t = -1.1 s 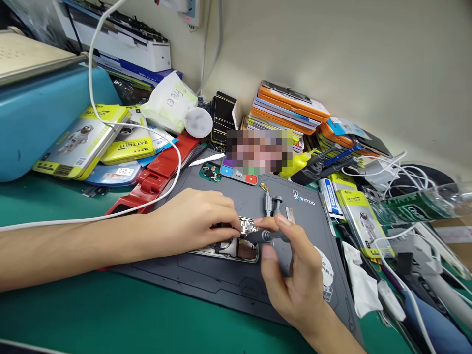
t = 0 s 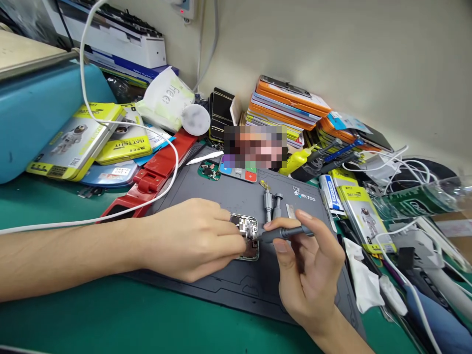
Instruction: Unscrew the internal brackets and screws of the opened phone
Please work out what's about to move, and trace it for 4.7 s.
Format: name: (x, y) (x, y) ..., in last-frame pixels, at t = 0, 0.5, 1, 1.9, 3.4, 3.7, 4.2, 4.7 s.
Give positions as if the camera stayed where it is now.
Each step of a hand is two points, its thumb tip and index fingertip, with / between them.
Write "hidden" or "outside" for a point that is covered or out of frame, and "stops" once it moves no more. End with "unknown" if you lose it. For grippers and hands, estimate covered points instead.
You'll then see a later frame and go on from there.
gray precision screwdriver: (284, 233) (281, 231) (274, 234) (275, 236) (288, 231) (288, 230) (288, 230) (302, 231)
left hand: (236, 250)/(235, 254) (232, 254)/(228, 259) (234, 251)/(237, 258) (244, 237)/(234, 237) (241, 248)/(243, 250) (242, 249)/(243, 252) (236, 247)/(241, 248) (250, 246)/(242, 245)
right hand: (278, 241)/(302, 212) (275, 239)/(295, 209) (266, 241)/(284, 216) (273, 246)/(289, 217) (290, 235)/(310, 204) (289, 235)/(307, 203) (289, 234)/(310, 202) (311, 232)/(336, 198)

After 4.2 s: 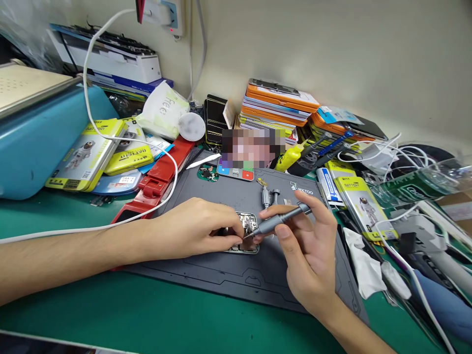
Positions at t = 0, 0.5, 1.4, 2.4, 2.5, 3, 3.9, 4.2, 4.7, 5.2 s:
gray precision screwdriver: (280, 220) (292, 220) (288, 219) (289, 217) (290, 216) (291, 216) (293, 221) (294, 219) (290, 219) (286, 215)
left hand: (236, 241)/(240, 242) (247, 238)/(241, 239) (247, 232)/(243, 234) (246, 225)/(242, 227) (245, 224)/(242, 227) (246, 227)/(245, 231) (252, 232)/(244, 233) (250, 231)/(244, 231) (249, 235)/(245, 233) (246, 228)/(244, 231)
right hand: (282, 224)/(297, 193) (301, 221)/(320, 188) (297, 218)/(310, 188) (298, 217)/(309, 197) (298, 216)/(309, 197) (298, 215)/(310, 194) (299, 221)/(318, 199) (303, 221)/(321, 197) (298, 220)/(309, 196) (297, 212)/(300, 188)

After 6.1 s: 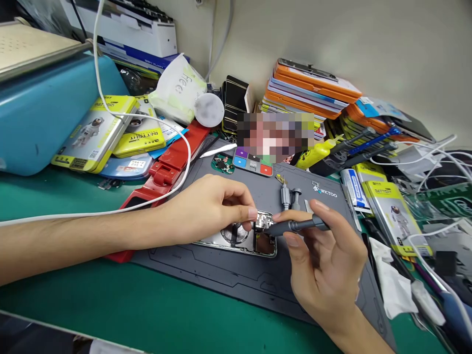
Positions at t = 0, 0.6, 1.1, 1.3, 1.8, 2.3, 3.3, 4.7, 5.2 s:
gray precision screwdriver: (295, 226) (286, 225) (288, 228) (291, 230) (294, 232) (340, 232) (313, 222) (321, 218) (318, 217)
left hand: (261, 213)/(253, 224) (269, 221)/(257, 234) (274, 205)/(257, 219) (281, 207)/(249, 222) (275, 217)/(248, 231) (266, 243)/(259, 244) (267, 234)/(262, 238) (270, 221)/(266, 231) (271, 225)/(271, 231)
right hand: (285, 234)/(316, 203) (287, 235)/(306, 203) (299, 238)/(305, 203) (300, 238)/(307, 203) (302, 239)/(304, 209) (335, 238)/(392, 214) (327, 221)/(339, 192) (332, 220)/(349, 195) (330, 218)/(343, 192)

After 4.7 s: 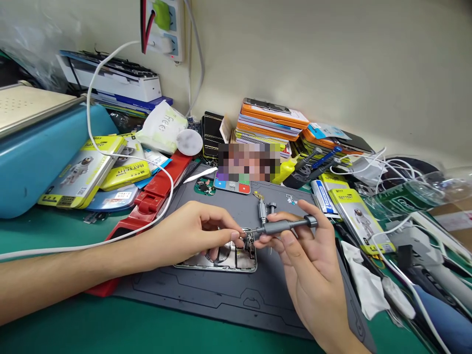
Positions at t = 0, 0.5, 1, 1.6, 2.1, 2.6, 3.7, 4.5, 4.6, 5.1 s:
gray precision screwdriver: (281, 227) (280, 226) (280, 227) (282, 228) (284, 228) (289, 239) (285, 227) (281, 225) stops
right hand: (288, 227)/(298, 205) (287, 226)/(296, 203) (286, 225)/(296, 203) (288, 227)/(299, 204) (290, 227)/(302, 205) (289, 244)/(313, 225) (290, 227)/(302, 206) (288, 224)/(300, 204) stops

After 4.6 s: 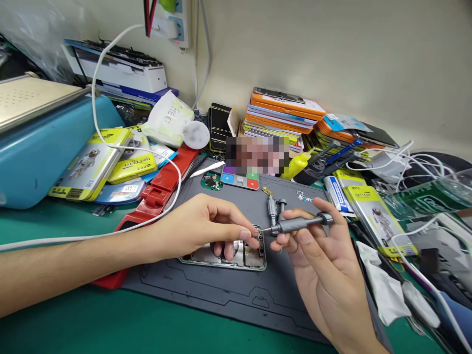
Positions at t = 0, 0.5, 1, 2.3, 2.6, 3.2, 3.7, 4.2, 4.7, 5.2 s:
gray precision screwdriver: (294, 224) (295, 224) (295, 225) (292, 225) (292, 225) (291, 225) (290, 225) (300, 225) (287, 242) (284, 240)
left hand: (256, 231)/(255, 238) (255, 232)/(254, 238) (255, 233)/(254, 239) (255, 237)/(254, 242) (256, 236)/(253, 243) (256, 237)/(253, 243) (256, 238)/(254, 246) (244, 224)/(244, 235) (250, 236)/(244, 250) (249, 226)/(243, 244)
right hand: (303, 223)/(316, 202) (302, 223)/(316, 203) (302, 223)/(315, 203) (300, 223)/(310, 199) (297, 223)/(308, 199) (298, 222)/(307, 200) (296, 223)/(305, 200) (304, 224)/(323, 196) (282, 248)/(298, 216) (280, 250)/(295, 217)

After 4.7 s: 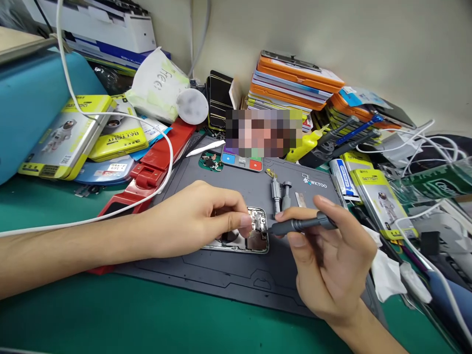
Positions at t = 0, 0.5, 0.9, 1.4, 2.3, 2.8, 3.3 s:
gray precision screwdriver: (299, 225) (295, 223) (294, 224) (289, 220) (323, 221) (318, 223) (311, 218)
left hand: (256, 219)/(249, 234) (255, 208)/(248, 228) (255, 209)/(247, 228) (260, 207)/(247, 224) (260, 232)/(250, 237) (254, 236)/(259, 239) (254, 237)/(260, 242)
right hand: (290, 232)/(317, 196) (287, 234)/(313, 198) (285, 234)/(311, 198) (297, 233)/(310, 192) (302, 226)/(367, 187) (311, 227)/(348, 189) (309, 222)/(335, 185)

